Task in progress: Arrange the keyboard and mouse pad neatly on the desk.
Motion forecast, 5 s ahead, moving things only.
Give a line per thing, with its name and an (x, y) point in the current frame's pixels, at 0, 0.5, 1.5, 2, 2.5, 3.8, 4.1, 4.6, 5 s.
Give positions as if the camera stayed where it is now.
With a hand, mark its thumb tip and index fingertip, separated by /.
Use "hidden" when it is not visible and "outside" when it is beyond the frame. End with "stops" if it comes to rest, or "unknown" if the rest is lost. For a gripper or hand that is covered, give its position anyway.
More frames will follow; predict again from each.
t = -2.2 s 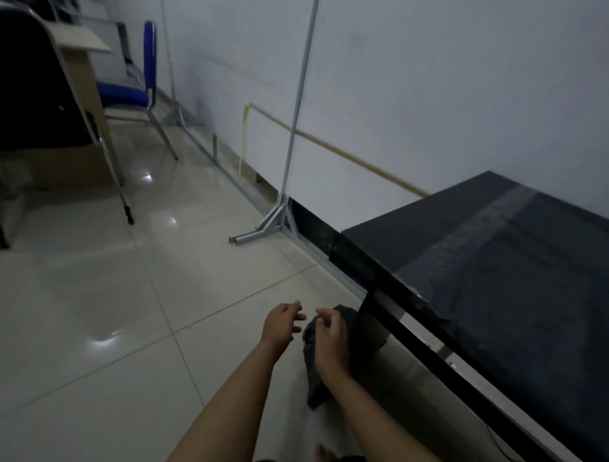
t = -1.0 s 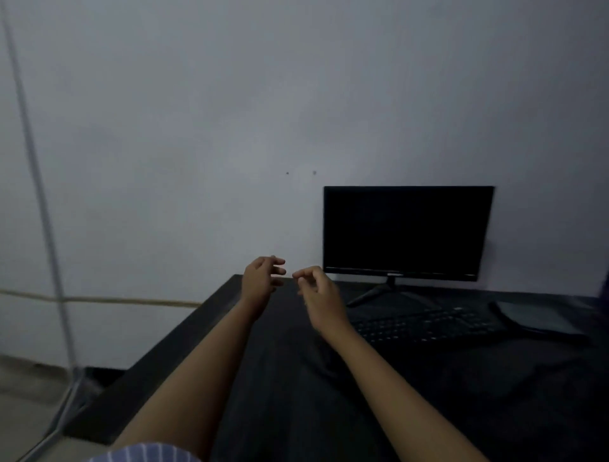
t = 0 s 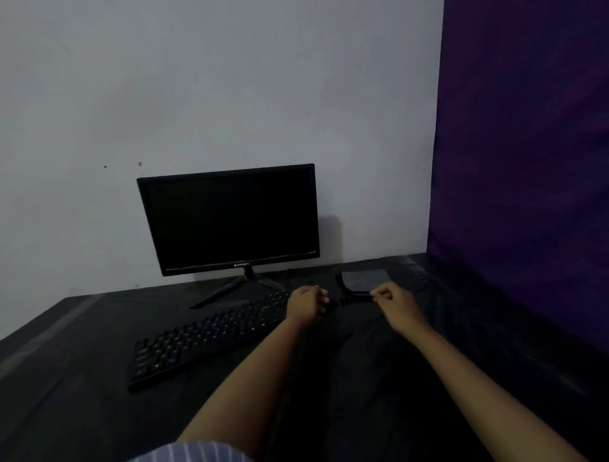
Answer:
folded gray and purple cloth: (364, 283) (369, 279) (361, 259) (330, 250) (225, 335) (193, 389) (196, 380) (163, 402) (231, 363)
left hand: (316, 288)/(327, 297) (339, 273)/(331, 271) (348, 267)/(354, 270) (316, 267)/(325, 266) (191, 339)/(189, 344) (125, 396)/(130, 367) (124, 397)/(130, 367) (112, 397)/(126, 368) (109, 396)/(125, 367)
right hand: (377, 296)/(372, 298) (395, 284)/(393, 284) (367, 239)/(371, 247) (333, 215)/(340, 226) (247, 308)/(246, 312) (141, 421)/(173, 375) (182, 389)/(199, 362) (145, 412)/(159, 386) (223, 367)/(236, 350)

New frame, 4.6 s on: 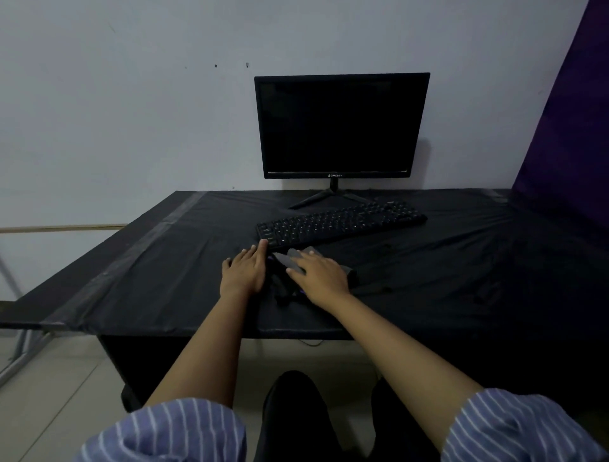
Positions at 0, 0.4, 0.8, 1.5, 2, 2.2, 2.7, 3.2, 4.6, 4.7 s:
folded gray and purple cloth: (297, 264) (344, 247) (282, 260) (284, 264) (275, 280) (285, 278) (287, 286) (308, 273) (328, 261) (353, 256)
left hand: (259, 254)/(261, 238) (257, 253)/(261, 237) (246, 241)/(250, 235) (249, 256)/(249, 259) (242, 270)/(237, 257) (242, 270)/(236, 256) (242, 268)/(238, 256) (259, 234)/(249, 245) (285, 260)/(276, 244) (285, 260)/(276, 244)
right hand: (289, 266)/(290, 254) (340, 248)/(346, 239) (275, 264)/(278, 249) (282, 269)/(283, 258) (273, 286)/(273, 269) (286, 284)/(286, 268) (284, 294)/(283, 275) (306, 280)/(306, 264) (327, 267)/(327, 255) (352, 262)/(352, 251)

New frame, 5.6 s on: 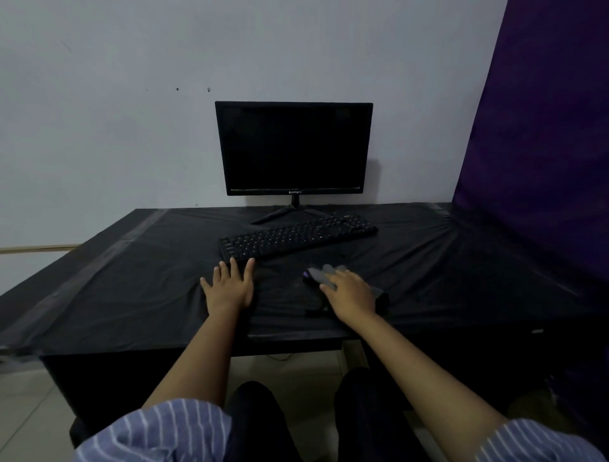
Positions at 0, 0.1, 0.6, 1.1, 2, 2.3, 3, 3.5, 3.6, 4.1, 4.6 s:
folded gray and purple cloth: (325, 277) (308, 284) (330, 293) (334, 276) (339, 258) (337, 251) (362, 252) (382, 269) (382, 267) (372, 245) (399, 266)
left hand: (247, 270)/(238, 257) (247, 270)/(237, 256) (313, 271)/(287, 271) (312, 260)/(309, 254) (353, 263)/(334, 246) (339, 253)/(329, 253) (369, 253)/(354, 241) (392, 273)/(380, 261) (390, 271)/(377, 257) (378, 246)/(365, 243) (420, 278)/(413, 264)
right hand: (322, 282)/(324, 270) (307, 289)/(309, 274) (330, 268)/(338, 272) (351, 254)/(358, 255) (401, 241)/(395, 243) (393, 255)/(386, 253) (427, 244)/(419, 246) (444, 265)/(442, 255) (445, 265)/(442, 255) (445, 265)/(442, 254) (449, 260)/(442, 254)

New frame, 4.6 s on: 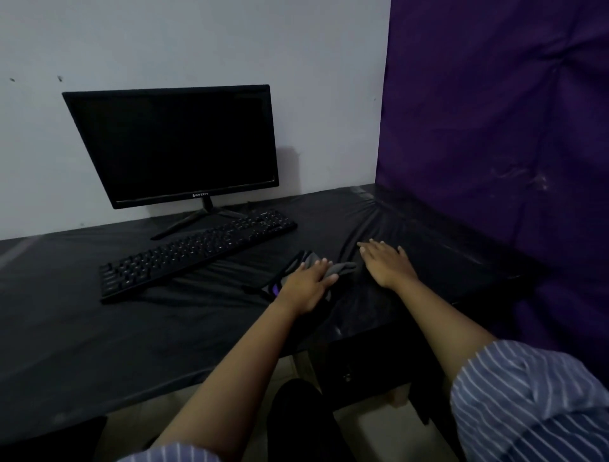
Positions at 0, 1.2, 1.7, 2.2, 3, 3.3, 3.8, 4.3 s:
folded gray and purple cloth: (312, 265) (346, 293) (335, 283) (357, 300) (304, 245) (321, 241) (322, 232) (353, 234)
left hand: (334, 275)/(328, 259) (354, 292)/(338, 273) (338, 281)/(323, 269) (364, 287)/(365, 304) (306, 240)/(297, 247) (326, 235)/(317, 242) (326, 226)/(317, 232) (362, 234)/(350, 224)
right hand: (364, 248)/(360, 242) (371, 245)/(361, 248) (375, 253)/(364, 250) (380, 256)/(367, 246) (365, 241)/(364, 237) (373, 237)/(366, 234) (378, 232)/(377, 233) (387, 244)/(395, 231)

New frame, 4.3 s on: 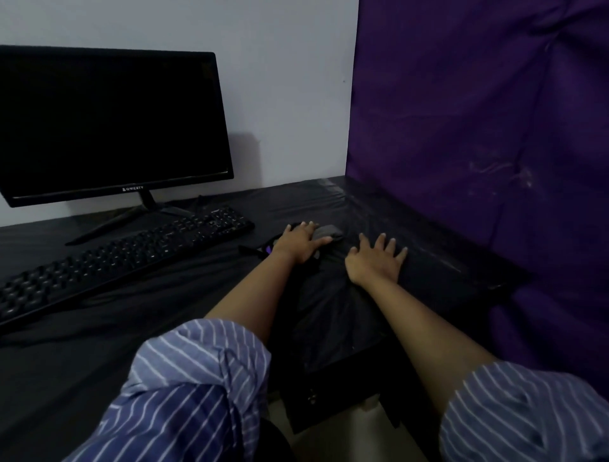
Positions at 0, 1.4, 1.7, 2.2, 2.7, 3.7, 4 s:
folded gray and purple cloth: (319, 235) (343, 310) (332, 333) (288, 322) (334, 330) (369, 319) (396, 325)
left hand: (328, 237)/(315, 224) (354, 316)/(342, 290) (352, 339)/(342, 314) (296, 318)/(283, 296) (349, 331)/(332, 310) (382, 318)/(360, 313) (409, 318)/(393, 319)
right hand: (356, 248)/(365, 233) (374, 251)/(360, 255) (373, 253)/(365, 255) (370, 253)/(365, 252) (369, 254)/(365, 253) (374, 268)/(363, 258) (379, 251)/(364, 263)

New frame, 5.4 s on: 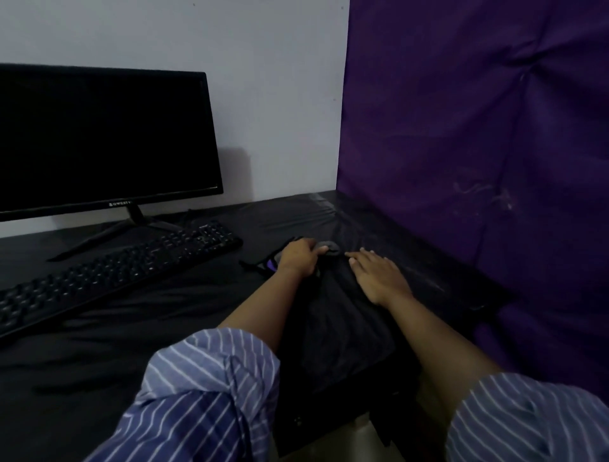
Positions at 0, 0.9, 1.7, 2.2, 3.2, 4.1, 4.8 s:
folded gray and purple cloth: hidden hidden hidden hidden (357, 353) (328, 263) (274, 199)
left hand: (324, 246)/(314, 251) (311, 253)/(299, 262) (285, 293)/(278, 299) (259, 311)/(249, 321) (341, 320)/(300, 307) (307, 229)/(290, 224) (256, 183)/(251, 186)
right hand: (353, 259)/(347, 251) (358, 254)/(348, 255) (337, 266)/(335, 271) (318, 266)/(317, 274) (351, 326)/(376, 328) (327, 235)/(343, 233) (298, 172)/(302, 173)

